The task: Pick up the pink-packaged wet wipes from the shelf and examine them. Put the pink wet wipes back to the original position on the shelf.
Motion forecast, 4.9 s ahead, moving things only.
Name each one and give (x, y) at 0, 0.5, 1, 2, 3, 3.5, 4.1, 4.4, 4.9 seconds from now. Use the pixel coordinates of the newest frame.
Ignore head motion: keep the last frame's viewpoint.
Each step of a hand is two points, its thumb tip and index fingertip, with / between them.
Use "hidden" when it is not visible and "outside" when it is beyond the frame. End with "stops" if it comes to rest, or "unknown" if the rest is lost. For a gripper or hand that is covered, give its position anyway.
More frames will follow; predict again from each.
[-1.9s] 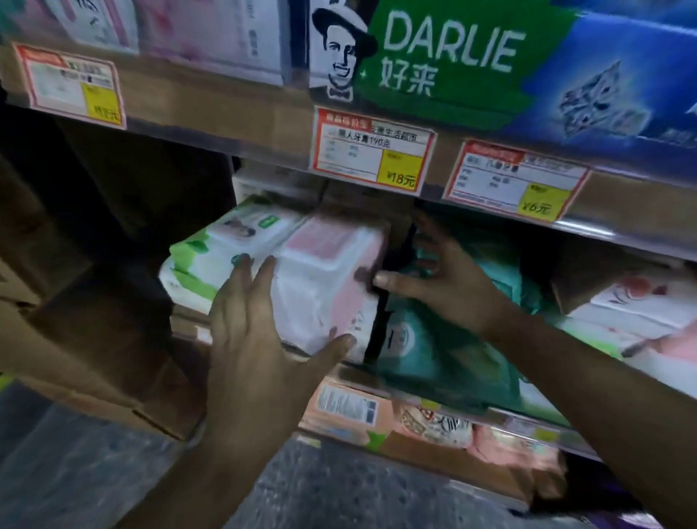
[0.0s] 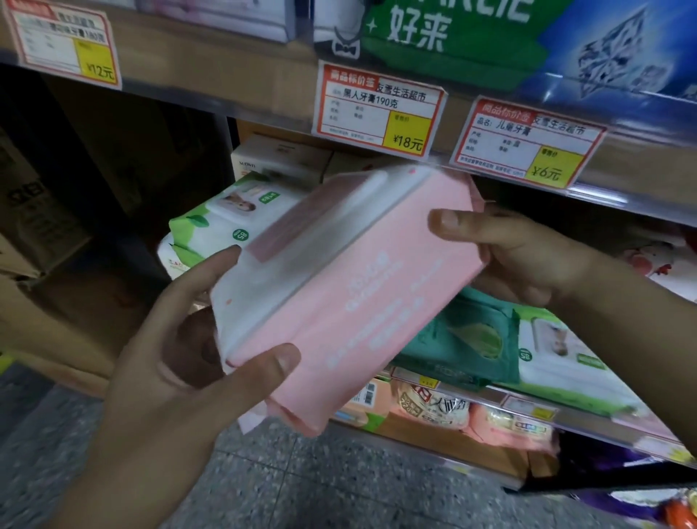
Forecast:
pink and white wet wipes pack: (348, 289) (433, 327) (536, 373) outside outside outside outside outside outside

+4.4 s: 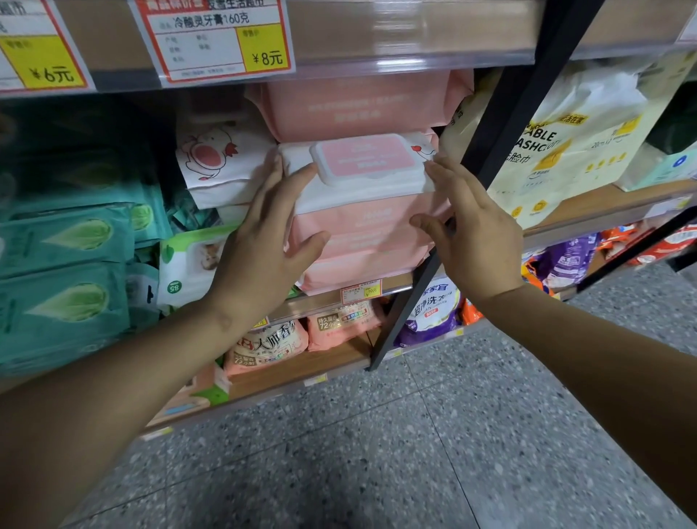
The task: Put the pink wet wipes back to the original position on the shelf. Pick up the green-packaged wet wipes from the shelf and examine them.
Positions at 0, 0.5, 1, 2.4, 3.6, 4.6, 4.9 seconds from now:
left hand: (322, 234)/(312, 165) (320, 232)/(310, 163) (317, 233)/(305, 169) (281, 240)/(250, 184) outside outside outside
right hand: (418, 216)/(430, 169) (416, 219)/(429, 171) (415, 228)/(427, 173) (445, 235)/(464, 213) outside outside outside

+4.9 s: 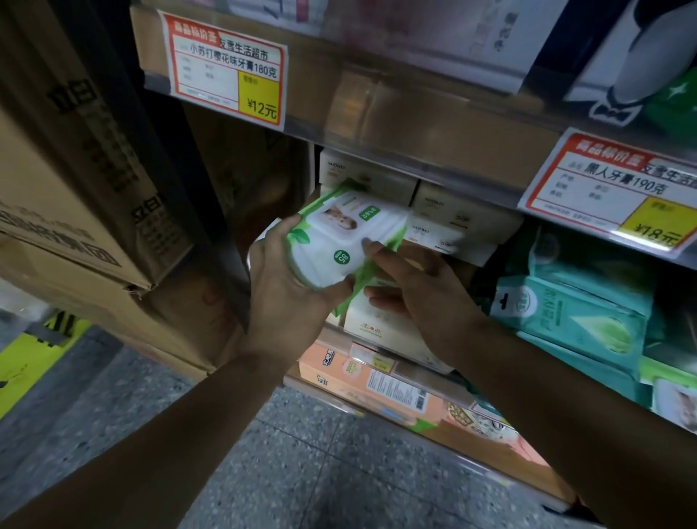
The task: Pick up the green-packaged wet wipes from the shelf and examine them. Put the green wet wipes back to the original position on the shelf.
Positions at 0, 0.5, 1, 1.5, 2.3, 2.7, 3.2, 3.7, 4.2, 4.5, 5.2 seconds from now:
green and white wet wipes pack: (343, 240) (350, 253) (419, 296) (503, 385) outside outside outside outside outside outside outside
left hand: (352, 283)/(305, 216) (355, 275)/(306, 221) (335, 314)/(345, 243) (437, 360)/(413, 274) outside outside outside outside outside outside outside
right hand: (367, 246)/(381, 251) (398, 241)/(423, 231) (478, 290)/(451, 258) (548, 422)/(530, 321) outside outside outside outside outside outside outside

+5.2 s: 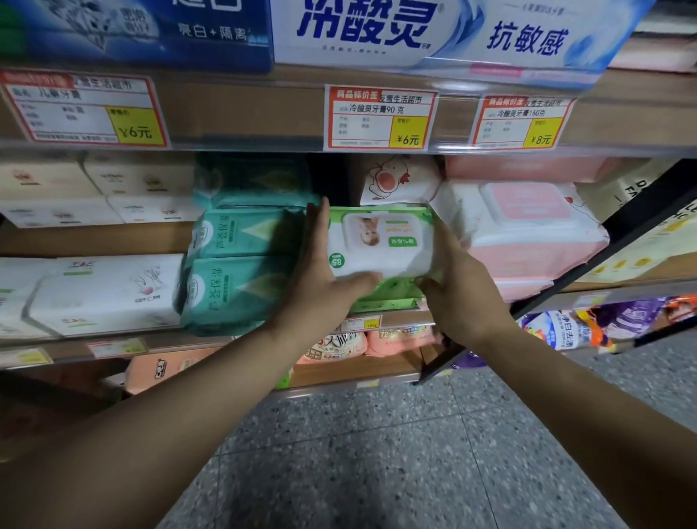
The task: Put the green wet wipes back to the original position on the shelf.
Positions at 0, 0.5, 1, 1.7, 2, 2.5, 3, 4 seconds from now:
left hand: (378, 278)/(327, 200) (348, 289)/(355, 217) (346, 280)/(353, 209) (342, 282)/(334, 209) (338, 276)/(333, 206) (344, 280)/(334, 210) (358, 273)/(345, 211) (368, 274)/(372, 226)
right hand: (422, 279)/(427, 212) (429, 290)/(411, 240) (425, 282)/(407, 239) (429, 275)/(417, 233) (424, 269)/(412, 238) (443, 281)/(421, 239) (437, 331)/(418, 275) (495, 376)/(472, 323)

